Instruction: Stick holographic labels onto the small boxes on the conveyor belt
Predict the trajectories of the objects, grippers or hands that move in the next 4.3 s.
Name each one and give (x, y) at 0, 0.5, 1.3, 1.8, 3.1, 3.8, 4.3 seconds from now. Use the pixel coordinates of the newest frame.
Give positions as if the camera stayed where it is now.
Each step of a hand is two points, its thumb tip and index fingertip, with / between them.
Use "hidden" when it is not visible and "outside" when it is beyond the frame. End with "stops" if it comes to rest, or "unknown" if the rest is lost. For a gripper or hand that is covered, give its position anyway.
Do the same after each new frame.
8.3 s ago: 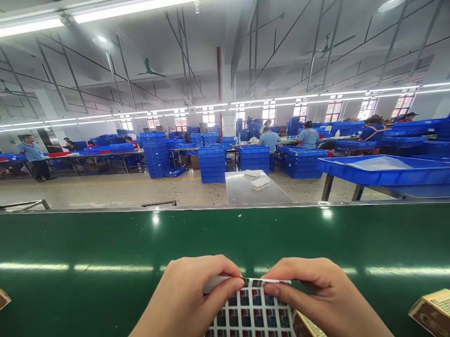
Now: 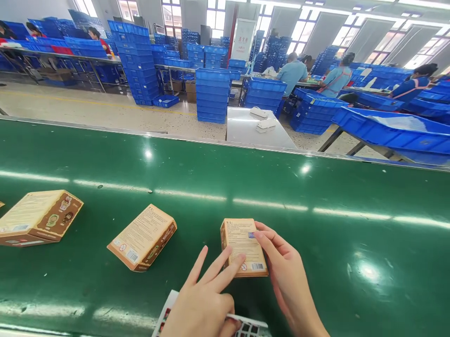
sheet of holographic labels: (243, 328) (253, 328) (237, 336) outside (245, 332) (207, 333) (215, 324)
small holographic label: (251, 235) (270, 238) (308, 244) (308, 244) (308, 244) hidden hidden
small holographic label: hidden hidden outside (239, 228) hidden (296, 263) (296, 263)
left hand: (232, 315)/(227, 329) (254, 320)/(249, 326) (222, 303)/(216, 330) (201, 320)/outside (233, 318)/(230, 328) (199, 304)/(196, 318) (206, 303)/(204, 317)
right hand: (256, 230)/(252, 230) (268, 230)/(274, 232) (262, 301)/(252, 308) (249, 239)/(242, 222) (274, 229)/(274, 226) (231, 283)/(227, 289) (216, 220)/(215, 223)

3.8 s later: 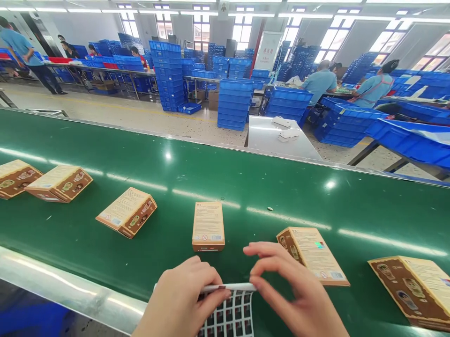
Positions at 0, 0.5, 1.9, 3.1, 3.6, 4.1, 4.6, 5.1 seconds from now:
sheet of holographic labels: (229, 312) (232, 311) (242, 315) (242, 316) (259, 322) (264, 316) (254, 317) (262, 332)
small holographic label: hidden (232, 219) (332, 248) stops
small holographic label: hidden hidden (250, 288) (220, 223) (291, 242) (427, 278) stops
left hand: (219, 289)/(216, 299) (224, 290)/(222, 302) (228, 283)/(225, 298) (220, 301)/(222, 311) (242, 314)/(241, 317) (246, 304)/(243, 311) (227, 294)/(221, 307) (253, 324)/(246, 315)
right hand: (253, 271)/(248, 276) (238, 216)/(236, 219) (259, 283)/(247, 272) (229, 216)/(231, 225) (243, 224)/(246, 229) (268, 233)/(264, 228) (274, 289)/(275, 303) (271, 307)/(277, 322)

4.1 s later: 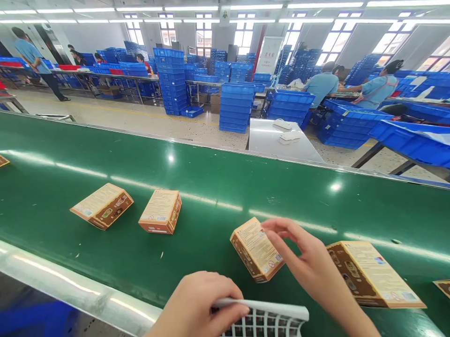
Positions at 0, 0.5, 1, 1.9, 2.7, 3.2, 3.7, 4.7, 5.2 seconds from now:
sheet of holographic labels: (264, 319) (253, 320) (261, 335) (256, 334) (257, 336) (267, 332) (285, 328) outside outside
small holographic label: hidden hidden hidden hidden hidden hidden hidden (358, 237) outside
left hand: (245, 307)/(242, 314) (226, 296)/(220, 309) (252, 326)/(245, 318) (251, 305)/(252, 317) (256, 312)/(264, 321) (257, 318)/(253, 326) (275, 302)/(257, 322) (346, 331)/outside (322, 312)/(304, 327)
right hand: (268, 236)/(264, 231) (274, 292)/(275, 306) (271, 310)/(276, 326) (262, 306)/(267, 319) (266, 306)/(276, 324) (272, 303)/(283, 324) (288, 291)/(286, 304) (328, 233)/(323, 240) (364, 240)/(358, 235)

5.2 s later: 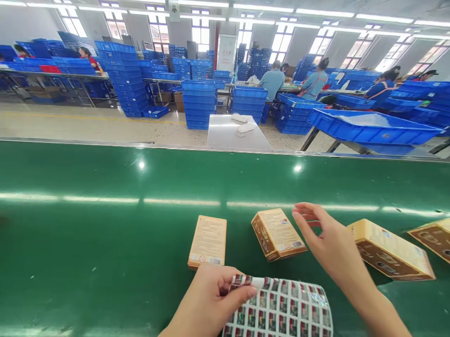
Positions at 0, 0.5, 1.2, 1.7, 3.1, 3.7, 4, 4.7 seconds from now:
sheet of holographic labels: (280, 309) (243, 318) (266, 324) (278, 326) (215, 321) (190, 315) (118, 320) outside
small holographic label: hidden hidden (261, 229) (277, 234) (316, 245) hidden hidden hidden
small holographic label: hidden hidden hidden hidden hidden (200, 269) (156, 217) hidden
left hand: (258, 290)/(245, 309) (249, 295)/(245, 309) (260, 314)/(267, 313) (282, 315)/(289, 315) (213, 290)/(201, 311) (175, 301)/(170, 319) (88, 291)/(95, 300) (102, 329)/outside
right hand: (290, 216)/(289, 213) (250, 275)/(243, 288) (264, 227)/(264, 236) (278, 230)/(277, 239) (219, 279)/(211, 273) (202, 272)/(199, 271) (161, 225)/(164, 216) (119, 226)/(129, 229)

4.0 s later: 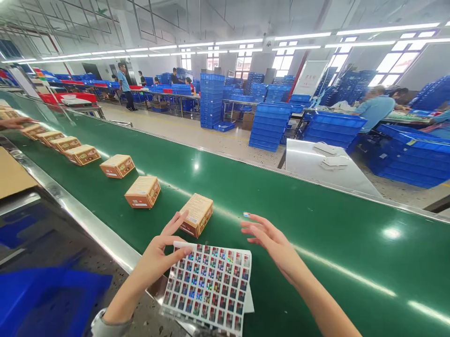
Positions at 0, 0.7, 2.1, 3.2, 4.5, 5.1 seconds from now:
sheet of holographic labels: (210, 286) (212, 307) (263, 330) (241, 322) (259, 336) (254, 332)
small holographic label: (246, 214) hidden (252, 232) stops
small holographic label: hidden hidden hidden (252, 265) (258, 230) (278, 245)
left hand: (194, 249)/(193, 258) (208, 285)/(204, 293) (250, 302)/(246, 314) (223, 285)/(218, 308) (248, 307)/(250, 326) (249, 293)/(251, 311)
right hand: (253, 224)/(247, 216) (217, 209)/(217, 214) (267, 232)/(263, 230) (257, 261)/(255, 268) (258, 224)/(264, 222) (266, 296)/(268, 310)

